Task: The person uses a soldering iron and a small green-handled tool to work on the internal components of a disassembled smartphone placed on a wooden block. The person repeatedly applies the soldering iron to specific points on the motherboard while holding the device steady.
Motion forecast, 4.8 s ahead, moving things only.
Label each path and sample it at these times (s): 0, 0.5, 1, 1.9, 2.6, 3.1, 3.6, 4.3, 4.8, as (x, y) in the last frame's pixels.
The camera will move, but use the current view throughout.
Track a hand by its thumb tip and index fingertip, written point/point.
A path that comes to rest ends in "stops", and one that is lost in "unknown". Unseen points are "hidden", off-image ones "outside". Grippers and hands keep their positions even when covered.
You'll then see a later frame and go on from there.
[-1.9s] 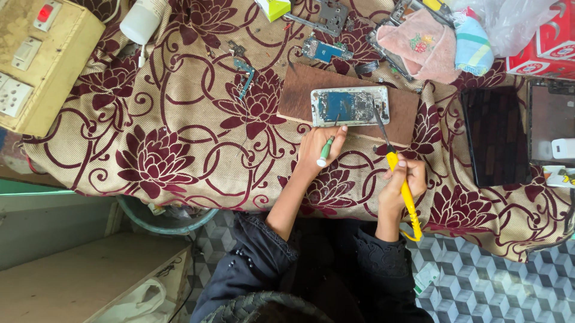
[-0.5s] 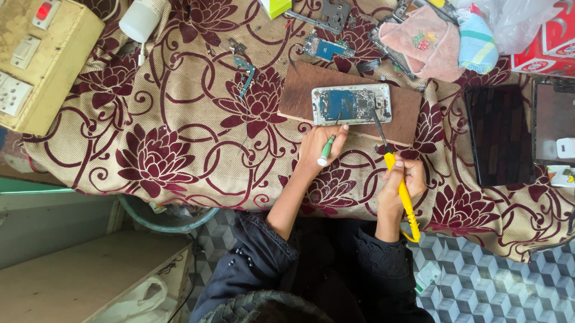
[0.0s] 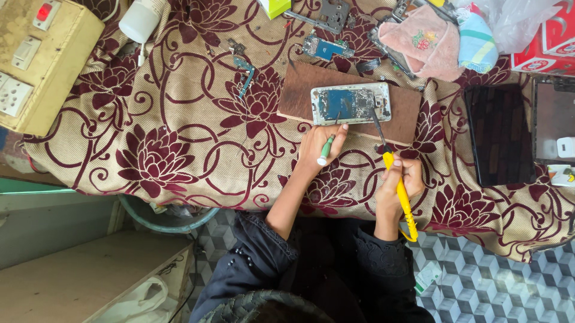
yellow soldering iron: (394, 171) (395, 172) (395, 172) (382, 172) (381, 171) (384, 171) (386, 172) (381, 172) (377, 174)
right hand: (398, 160)/(393, 161) (398, 160)/(394, 161) (398, 161)/(394, 161) (387, 162)/(384, 162) (385, 161)/(383, 161) (387, 160)/(384, 161) (390, 161)/(386, 162) (383, 160)/(381, 163) (381, 161)/(379, 165)

